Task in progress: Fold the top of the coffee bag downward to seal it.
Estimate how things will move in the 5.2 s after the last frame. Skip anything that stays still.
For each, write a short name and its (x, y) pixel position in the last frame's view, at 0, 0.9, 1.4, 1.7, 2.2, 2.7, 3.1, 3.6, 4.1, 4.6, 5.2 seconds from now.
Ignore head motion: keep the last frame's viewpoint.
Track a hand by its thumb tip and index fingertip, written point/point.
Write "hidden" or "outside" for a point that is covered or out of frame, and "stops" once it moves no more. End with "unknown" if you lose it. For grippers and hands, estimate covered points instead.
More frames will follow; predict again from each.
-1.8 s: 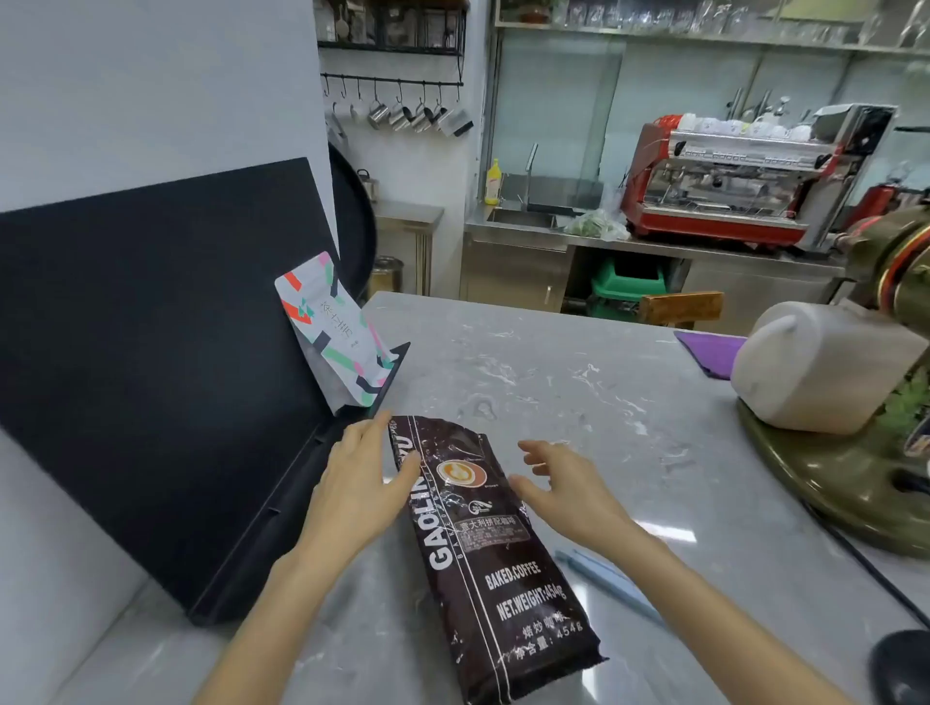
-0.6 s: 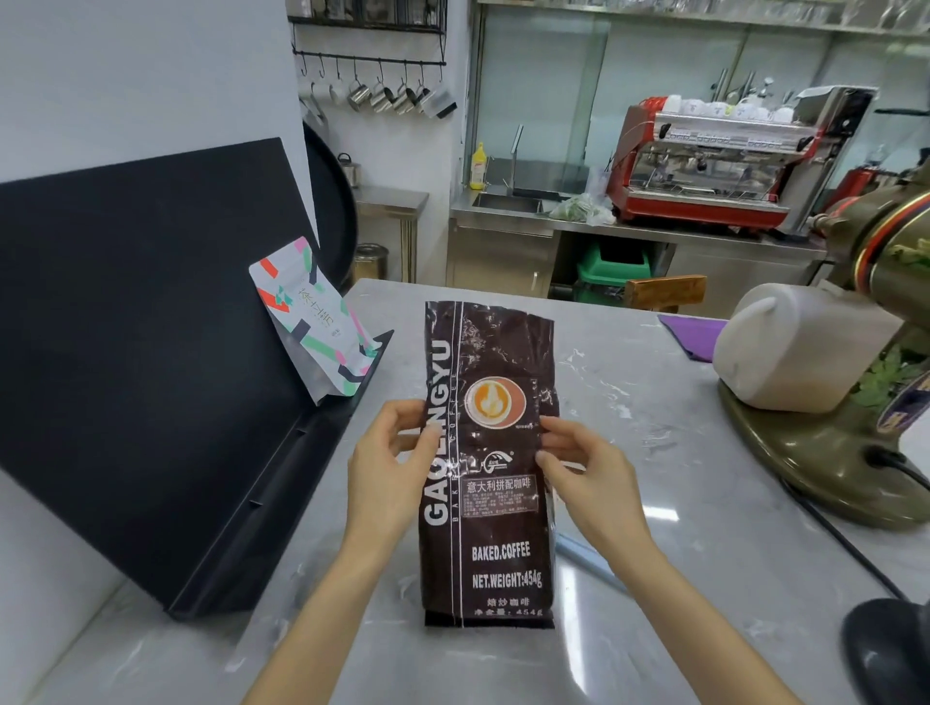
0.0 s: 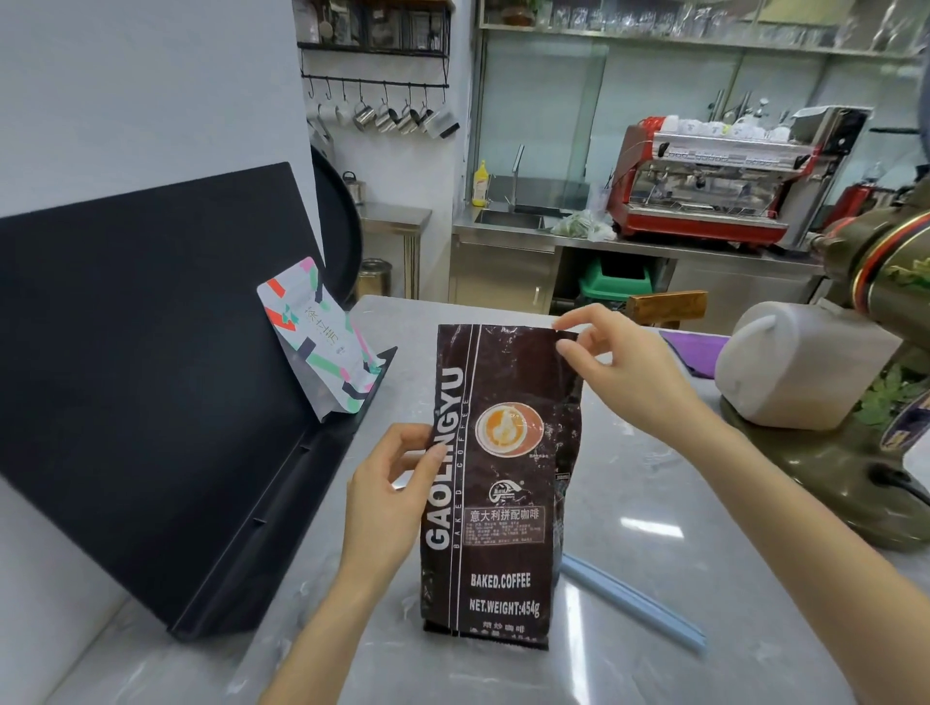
dark brown coffee bag: (500, 488) (492, 471) (489, 472) (493, 476) (508, 477) (512, 490) (511, 487) (502, 511) (498, 516) (497, 519) (497, 525)
left hand: (443, 444)/(448, 442) (426, 438)/(430, 439) (433, 444)/(437, 451) (436, 432)/(434, 436) (455, 428)/(461, 417) (476, 423)/(487, 415) (475, 408)/(461, 377) (449, 423)/(476, 412) (457, 436)/(470, 417) (463, 482)/(472, 447) (459, 473)/(467, 456)
right hand: (557, 336)/(549, 321) (563, 344)/(572, 328) (536, 419)/(542, 402) (550, 423)/(553, 422) (583, 360)/(588, 333) (605, 362)/(603, 372) (581, 377)/(603, 334) (564, 425)/(558, 418) (579, 427)/(557, 433) (545, 490)/(543, 449) (541, 479)/(540, 468)

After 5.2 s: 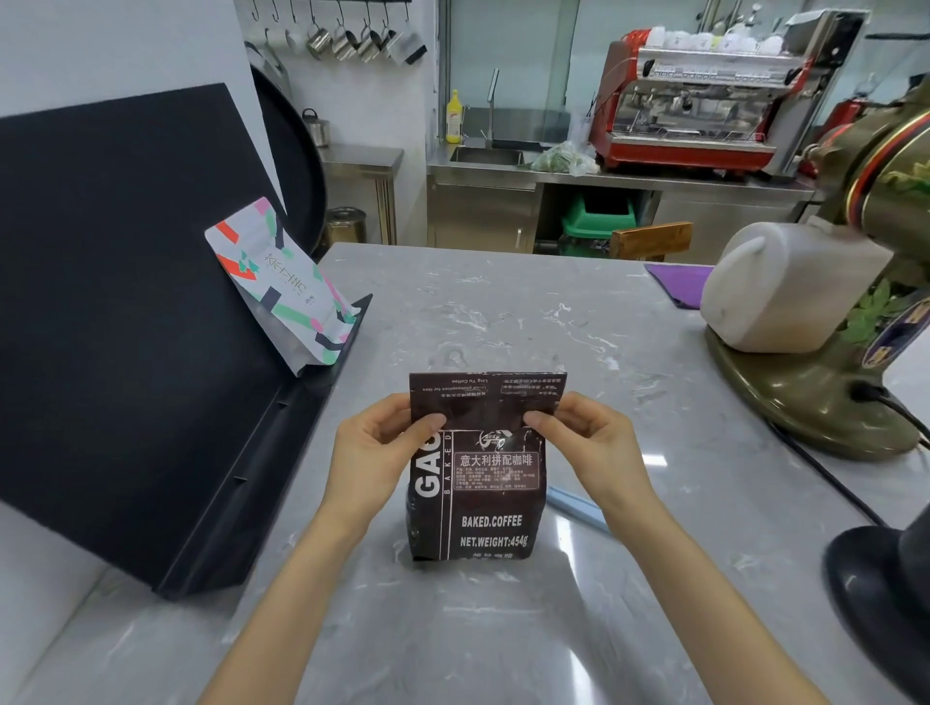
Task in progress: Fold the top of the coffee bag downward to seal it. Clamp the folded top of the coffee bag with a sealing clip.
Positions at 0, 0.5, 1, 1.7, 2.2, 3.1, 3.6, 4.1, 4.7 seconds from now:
light blue sealing clip: (593, 515) (593, 515) (621, 531) (712, 343) hidden hidden hidden (606, 339) (431, 401)
left hand: (441, 416)/(447, 398) (443, 415)/(448, 386) (446, 415)/(448, 389) (463, 370)/(463, 335) (456, 342)/(486, 345) (446, 336)/(480, 343) (443, 334)/(475, 341) (444, 388)/(437, 333) (434, 418)/(412, 357)
right hand: (527, 417)/(525, 406) (578, 467)/(576, 438) (597, 514)/(588, 490) (620, 356)/(610, 327) (532, 391)/(511, 352) (545, 415)/(536, 398) (635, 430)/(607, 422) (652, 366)/(630, 352) (552, 366)/(542, 340)

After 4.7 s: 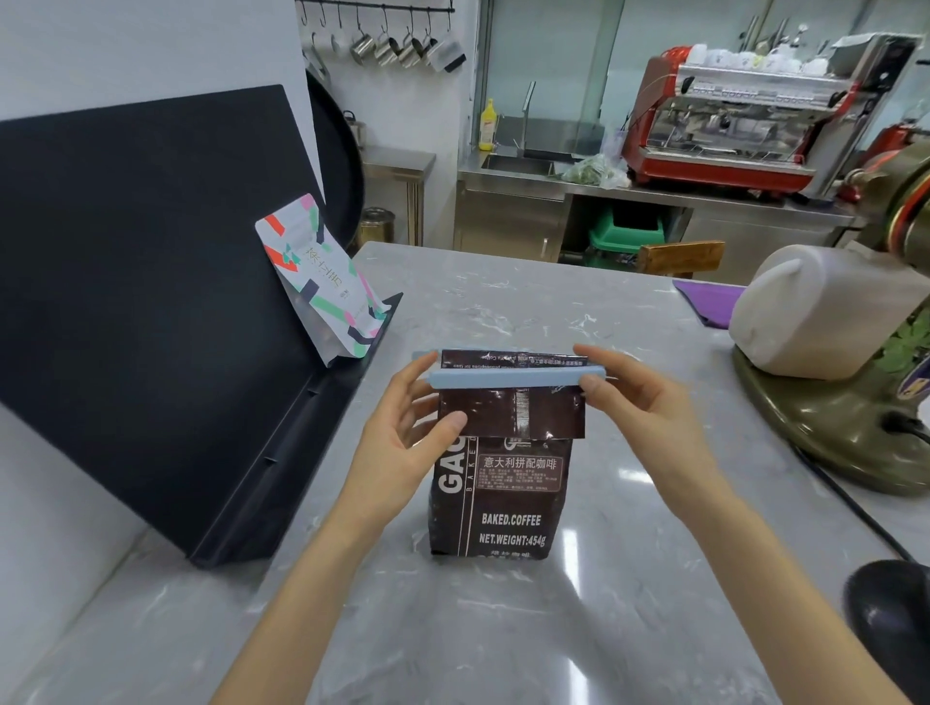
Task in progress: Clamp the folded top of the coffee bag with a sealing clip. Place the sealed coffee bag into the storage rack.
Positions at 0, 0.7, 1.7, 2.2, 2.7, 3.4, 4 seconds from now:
dark brown coffee bag: (503, 455) (503, 458) (504, 460) (505, 461) (506, 457) (499, 458) (394, 375)
light blue sealing clip: (511, 376) (508, 375) (509, 377) (510, 378) (506, 371) (499, 370) (364, 277)
left hand: (464, 413)/(448, 353) (455, 394)/(429, 343) (448, 372)/(449, 349) (450, 372)/(452, 350) (479, 436)/(463, 386) (462, 494)/(444, 426) (361, 414)/(318, 346)
right hand: (581, 372)/(575, 345) (580, 373)/(571, 355) (583, 380)/(577, 363) (580, 381)/(574, 364) (552, 440)/(561, 383) (532, 511)/(545, 443) (443, 406)/(439, 351)

